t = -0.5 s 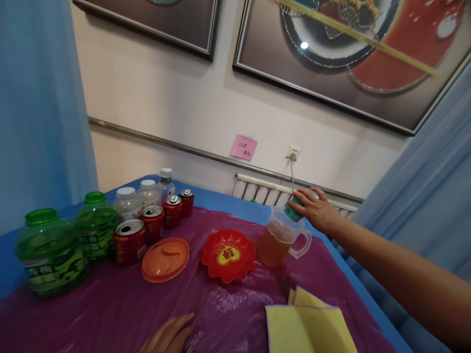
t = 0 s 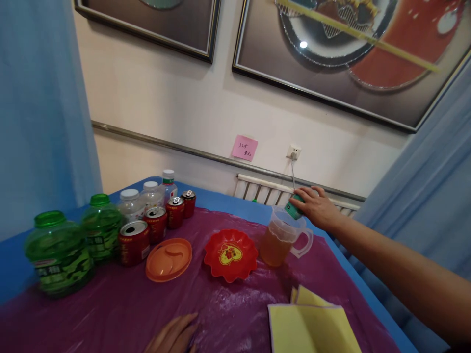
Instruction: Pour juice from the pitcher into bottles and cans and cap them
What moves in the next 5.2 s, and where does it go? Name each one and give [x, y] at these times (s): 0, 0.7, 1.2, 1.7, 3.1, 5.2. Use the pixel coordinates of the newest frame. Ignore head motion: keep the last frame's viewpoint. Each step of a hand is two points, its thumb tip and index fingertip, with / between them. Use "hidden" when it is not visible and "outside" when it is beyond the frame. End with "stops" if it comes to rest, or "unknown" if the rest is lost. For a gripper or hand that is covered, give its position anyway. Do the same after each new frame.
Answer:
small green can: [294, 207] [235, 286] [116, 282] [106, 278] [104, 273] [104, 273]
orange pitcher lid: [169, 259] [169, 259] [169, 259] [169, 259] [269, 270] [288, 214]
right hand: [302, 208]/[290, 202] [222, 318]/[234, 268] [219, 319]/[218, 289] [188, 283]/[185, 278] [269, 308]/[304, 256] [282, 223]/[280, 204]

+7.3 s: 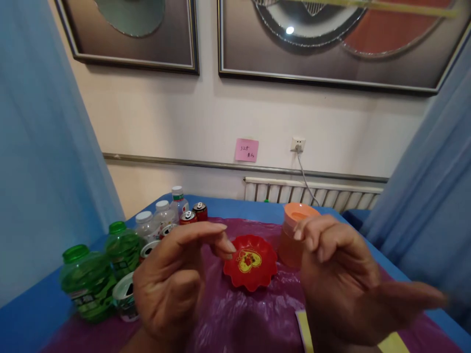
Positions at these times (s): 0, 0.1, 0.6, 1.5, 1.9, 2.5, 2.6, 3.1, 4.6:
small green can: [127, 298] [127, 298] [127, 298] [127, 298] [127, 298] [127, 298] [127, 298] [127, 298] [236, 270]
left hand: [188, 280]/[220, 232] [185, 253]/[217, 227] [206, 196]/[218, 226] [218, 196]/[224, 227] [233, 201]/[230, 228] [255, 217]/[249, 229] [261, 219]/[254, 229] [234, 278]/[229, 269] [248, 283]/[227, 256]
right hand: [459, 295]/[320, 263] [388, 265]/[305, 257] [297, 208]/[281, 231] [294, 209]/[278, 233] [281, 210]/[269, 239] [218, 310]/[229, 324] [216, 331]/[229, 337] outside [249, 294]/[260, 260]

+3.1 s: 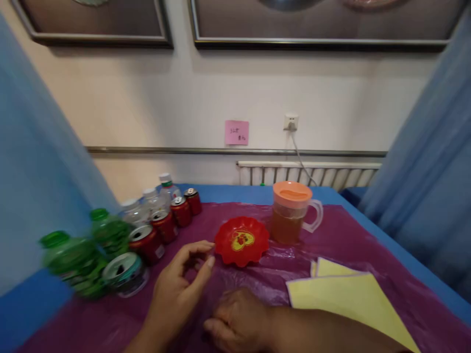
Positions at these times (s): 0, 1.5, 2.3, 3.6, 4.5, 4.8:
small green can: [125, 275] [219, 251] [237, 230] [236, 232] stops
orange pitcher lid: [292, 192] [292, 192] [292, 192] [293, 170] [271, 193] [270, 196]
clear plastic pitcher: [289, 217] [289, 217] [289, 217] [293, 193] [282, 217] [281, 219]
left hand: [210, 257]/[207, 249] [227, 262]/[208, 238] [240, 240]/[232, 222] [238, 240]/[229, 220] [241, 249]/[234, 226] [241, 246]/[230, 225]
right hand: [201, 336]/[217, 336] [227, 271]/[241, 239] [250, 236]/[257, 213] [316, 172]/[321, 187] [291, 180]/[298, 190] [288, 183]/[296, 193]

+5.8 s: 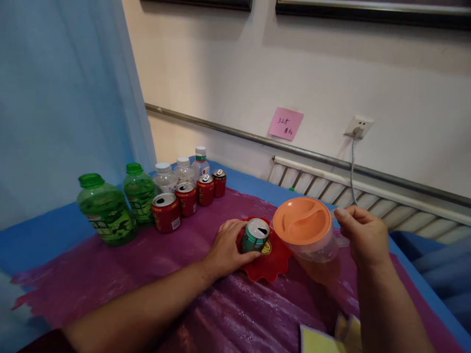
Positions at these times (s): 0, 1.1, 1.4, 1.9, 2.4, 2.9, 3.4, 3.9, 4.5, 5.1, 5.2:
right hand: [333, 210]/[342, 224] [327, 211]/[339, 227] [325, 212]/[338, 228] [324, 213]/[338, 229] [326, 215]/[339, 228] stops

